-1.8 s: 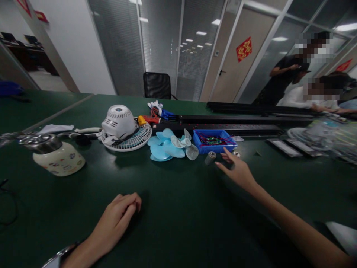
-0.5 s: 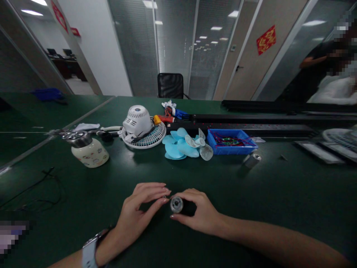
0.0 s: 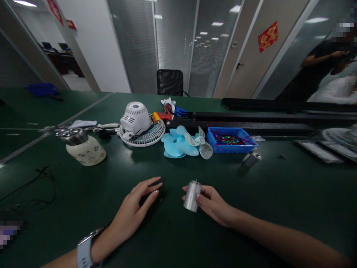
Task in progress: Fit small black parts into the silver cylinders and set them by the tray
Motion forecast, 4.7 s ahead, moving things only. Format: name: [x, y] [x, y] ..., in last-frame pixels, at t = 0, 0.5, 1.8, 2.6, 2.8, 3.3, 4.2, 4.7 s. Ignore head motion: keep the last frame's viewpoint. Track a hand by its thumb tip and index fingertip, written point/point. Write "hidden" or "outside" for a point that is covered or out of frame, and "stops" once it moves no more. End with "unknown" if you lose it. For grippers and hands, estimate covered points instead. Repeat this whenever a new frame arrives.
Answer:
silver metal cylinder: [192, 196] [193, 183] [228, 157] stops
silver metal cylinder: [253, 159] [253, 159] [253, 159] [253, 159] hidden hidden [207, 198] hidden
small black ring: [161, 199] [161, 199] [161, 199] [188, 178] [231, 151] [229, 151] hidden hidden
left hand: [157, 193]/[160, 178] [156, 191]/[162, 190] [156, 193]/[161, 190] [153, 188]/[156, 187] [153, 189]/[156, 187] [154, 189]/[156, 188] [161, 203]/[167, 194] [167, 216]/[183, 206]
right hand: [193, 197]/[182, 191] [196, 173]/[188, 187] [224, 158]/[230, 152] [193, 179]/[190, 174] [234, 150]/[233, 148] [232, 151]/[231, 151] [205, 209]/[203, 190] [171, 220]/[174, 210]

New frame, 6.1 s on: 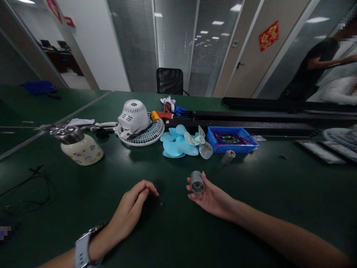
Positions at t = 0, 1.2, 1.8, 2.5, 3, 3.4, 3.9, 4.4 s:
silver metal cylinder: [197, 182] [204, 186] [252, 160] stops
small black ring: [162, 204] [162, 204] [162, 204] [160, 205] [255, 151] [253, 152] hidden hidden
left hand: [150, 187]/[156, 193] [151, 195]/[145, 212] stops
right hand: [199, 171]/[187, 179] [201, 194]/[199, 179] [245, 159]/[248, 154] [160, 211]/[158, 203] [258, 151]/[256, 150] [256, 152]/[255, 152] [255, 156]/[258, 149] [221, 163]/[225, 159]

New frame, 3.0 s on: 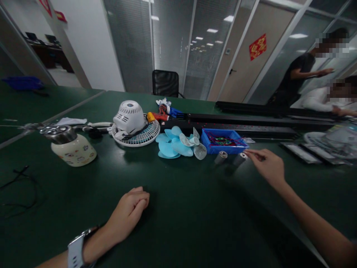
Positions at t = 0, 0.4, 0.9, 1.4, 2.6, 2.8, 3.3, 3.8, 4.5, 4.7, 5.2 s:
silver metal cylinder: [221, 158] [221, 158] [221, 158] [220, 160] [177, 206] [184, 190] [186, 183] [219, 158] stops
small black ring: hidden hidden hidden hidden hidden hidden [156, 203] [156, 203] [156, 203] [156, 203] [201, 169]
left hand: [147, 195]/[140, 212] [147, 197]/[140, 213] [148, 196]/[141, 213] [146, 196]/[141, 213] [154, 205]/[160, 194] [154, 202]/[159, 187] [147, 196]/[154, 201] [146, 195]/[143, 216] [148, 197]/[155, 200] stops
right hand: [247, 152]/[246, 152] [246, 153]/[245, 153] [245, 157]/[248, 150] [214, 163]/[217, 160] [171, 224]/[173, 204] [187, 183]/[177, 185] [187, 171]/[178, 181] [215, 160]/[216, 155] [197, 186]/[196, 164] [161, 211]/[157, 195] [203, 170]/[200, 168]

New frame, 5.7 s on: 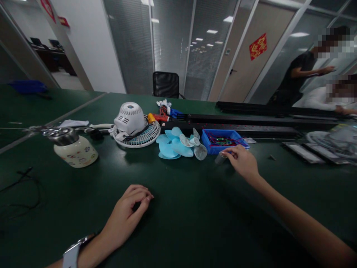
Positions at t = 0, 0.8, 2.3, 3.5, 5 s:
silver metal cylinder: hidden hidden [239, 163] [181, 198] [241, 155]
left hand: [150, 198]/[153, 205] [150, 199]/[154, 204] [151, 198]/[156, 203] [154, 202]/[160, 190] [150, 197]/[157, 203]
right hand: [225, 152]/[224, 153] [225, 152]/[224, 153] [235, 168]/[237, 161] [179, 210]/[180, 194] [238, 157]/[240, 153]

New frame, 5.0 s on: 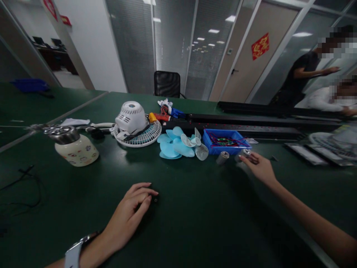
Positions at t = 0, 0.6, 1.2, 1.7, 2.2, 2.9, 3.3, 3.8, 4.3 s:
silver metal cylinder: [223, 158] [223, 158] [223, 158] [223, 158] [223, 158] [205, 181] [172, 210] [173, 209] [186, 185]
small black ring: [156, 199] [156, 199] [216, 163] [244, 153] hidden hidden hidden hidden hidden
left hand: [151, 197]/[157, 203] [145, 189]/[145, 202] [146, 192]/[144, 205] [146, 192]/[144, 206] [147, 193]/[145, 206] [154, 206]/[162, 200] [159, 218]/[173, 214] [154, 204]/[159, 195] [153, 199]/[160, 191]
right hand: [239, 158]/[241, 154] [194, 193]/[190, 182] [219, 165]/[216, 161] [246, 151]/[247, 152] [241, 157]/[244, 148] [202, 189]/[202, 182] [163, 224]/[171, 218] [165, 225]/[167, 207] [187, 172]/[177, 183]

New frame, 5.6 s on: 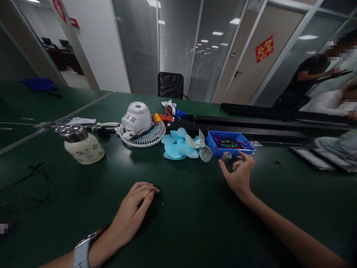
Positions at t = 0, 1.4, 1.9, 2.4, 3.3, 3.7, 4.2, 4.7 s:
silver metal cylinder: hidden hidden [246, 161] [222, 184] [186, 207] [199, 180] [205, 193] [248, 161]
small black ring: [163, 204] [228, 153] hidden hidden hidden hidden hidden hidden
left hand: [153, 193]/[160, 196] [154, 193]/[154, 206] [155, 193]/[154, 205] [158, 203]/[160, 212] [162, 208]/[167, 206] [163, 210]/[168, 202] [157, 198]/[164, 196] [155, 196]/[161, 193]
right hand: [219, 163]/[233, 150] [229, 152]/[230, 152] [241, 160]/[251, 155] [217, 191]/[217, 179] [182, 220]/[181, 199] [203, 170]/[190, 179] [204, 201]/[205, 186] [242, 162]/[248, 158]

